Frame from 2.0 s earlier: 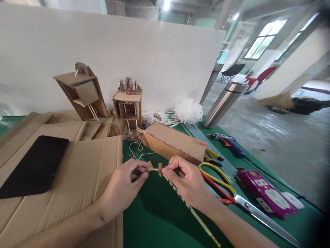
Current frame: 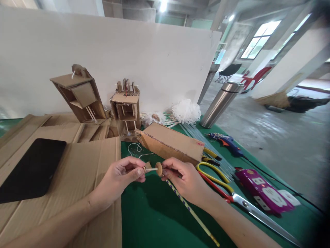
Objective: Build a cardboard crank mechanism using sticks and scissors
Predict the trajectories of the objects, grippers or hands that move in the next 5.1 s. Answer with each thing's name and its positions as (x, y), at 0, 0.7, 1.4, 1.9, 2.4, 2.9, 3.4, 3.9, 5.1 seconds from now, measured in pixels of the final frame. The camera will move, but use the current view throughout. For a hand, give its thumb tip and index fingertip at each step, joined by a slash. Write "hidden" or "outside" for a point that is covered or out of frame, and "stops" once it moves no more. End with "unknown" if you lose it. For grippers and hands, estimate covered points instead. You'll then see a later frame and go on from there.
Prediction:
short stick with cardboard wheel: (159, 169) (160, 176) (161, 170) (161, 172) (161, 172) (159, 169) (158, 167) (157, 169) (156, 172)
small cardboard disc: (144, 171) (147, 181) (147, 173) (147, 174) (147, 172) (145, 169) (145, 169) (146, 169) (146, 172)
left hand: (144, 169)/(145, 169) (150, 180)/(144, 181) (145, 174)/(145, 175) (146, 174)/(146, 177) (145, 174)/(147, 172) (144, 168)/(146, 168) (144, 169)/(146, 172) (144, 170)/(148, 170) (144, 173)/(145, 175)
right hand: (162, 170)/(159, 173) (165, 174)/(163, 186) (165, 168)/(163, 177) (169, 171)/(166, 179) (166, 171)/(166, 181) (163, 170)/(163, 172) (166, 167)/(162, 173) (163, 168)/(163, 178) (161, 170)/(162, 179)

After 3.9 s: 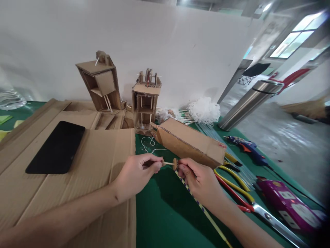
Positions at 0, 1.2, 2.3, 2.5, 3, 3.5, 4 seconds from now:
short stick with cardboard wheel: (174, 164) (173, 166) (170, 173) (170, 172) (169, 177) (170, 172) (168, 175)
small cardboard disc: (162, 163) (163, 165) (168, 173) (167, 172) (167, 177) (168, 172) (166, 175)
left hand: (161, 163)/(164, 163) (161, 165)/(161, 168) (164, 174)/(168, 177) (162, 173)/(165, 175) (162, 179)/(167, 180) (163, 172)/(161, 178) (161, 175)/(161, 180)
right hand: (181, 164)/(179, 174) (178, 165)/(178, 174) (174, 173)/(175, 181) (172, 173)/(171, 178) (173, 178)/(171, 184) (176, 173)/(173, 177) (175, 177)/(170, 182)

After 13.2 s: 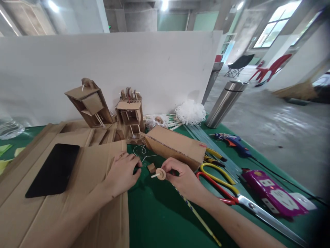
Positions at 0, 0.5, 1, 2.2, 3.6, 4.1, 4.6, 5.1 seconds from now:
left hand: (139, 168)/(140, 168) (141, 166)/(142, 169) (153, 167)/(155, 167) (155, 176)/(160, 172) (156, 178)/(158, 176) (155, 178)/(162, 175) (156, 180)/(166, 178) (156, 180)/(166, 179)
right hand: (159, 172)/(167, 179) (160, 172)/(165, 177) (160, 169)/(167, 174) (159, 172)/(158, 174) (158, 172)/(158, 178) (159, 173)/(158, 178) (163, 176)/(160, 181) (165, 176)/(157, 180)

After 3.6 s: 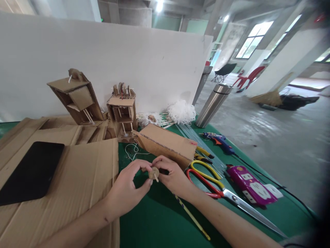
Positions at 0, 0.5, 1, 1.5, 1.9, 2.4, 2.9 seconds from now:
small cardboard disc: (154, 175) (154, 176) (154, 176) (153, 176) (153, 176) (152, 169) (152, 168)
left hand: (148, 177)/(151, 175) (147, 177)/(154, 174) (148, 179)/(159, 176) (148, 179)/(158, 178) (145, 175)/(152, 170) (144, 171)/(150, 166) (135, 161)/(139, 162)
right hand: (150, 171)/(151, 177) (152, 172)/(150, 177) (155, 174)/(152, 180) (157, 175)/(149, 179) (153, 174)/(152, 180) (151, 173)/(154, 178) (153, 170)/(152, 175)

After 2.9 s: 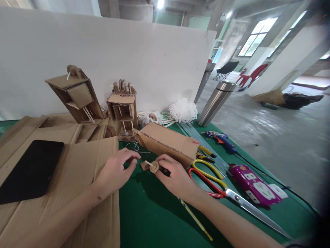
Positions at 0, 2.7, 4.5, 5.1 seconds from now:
short stick with cardboard wheel: (154, 167) hidden (146, 180) (146, 180)
scissors with red and yellow handles: (229, 193) hidden hidden (156, 167)
small cardboard scrap: hidden (159, 169) (149, 156) (138, 151)
left hand: (135, 159)/(140, 160) (158, 170)/(161, 168) (150, 158)/(150, 154) (138, 149)/(136, 150)

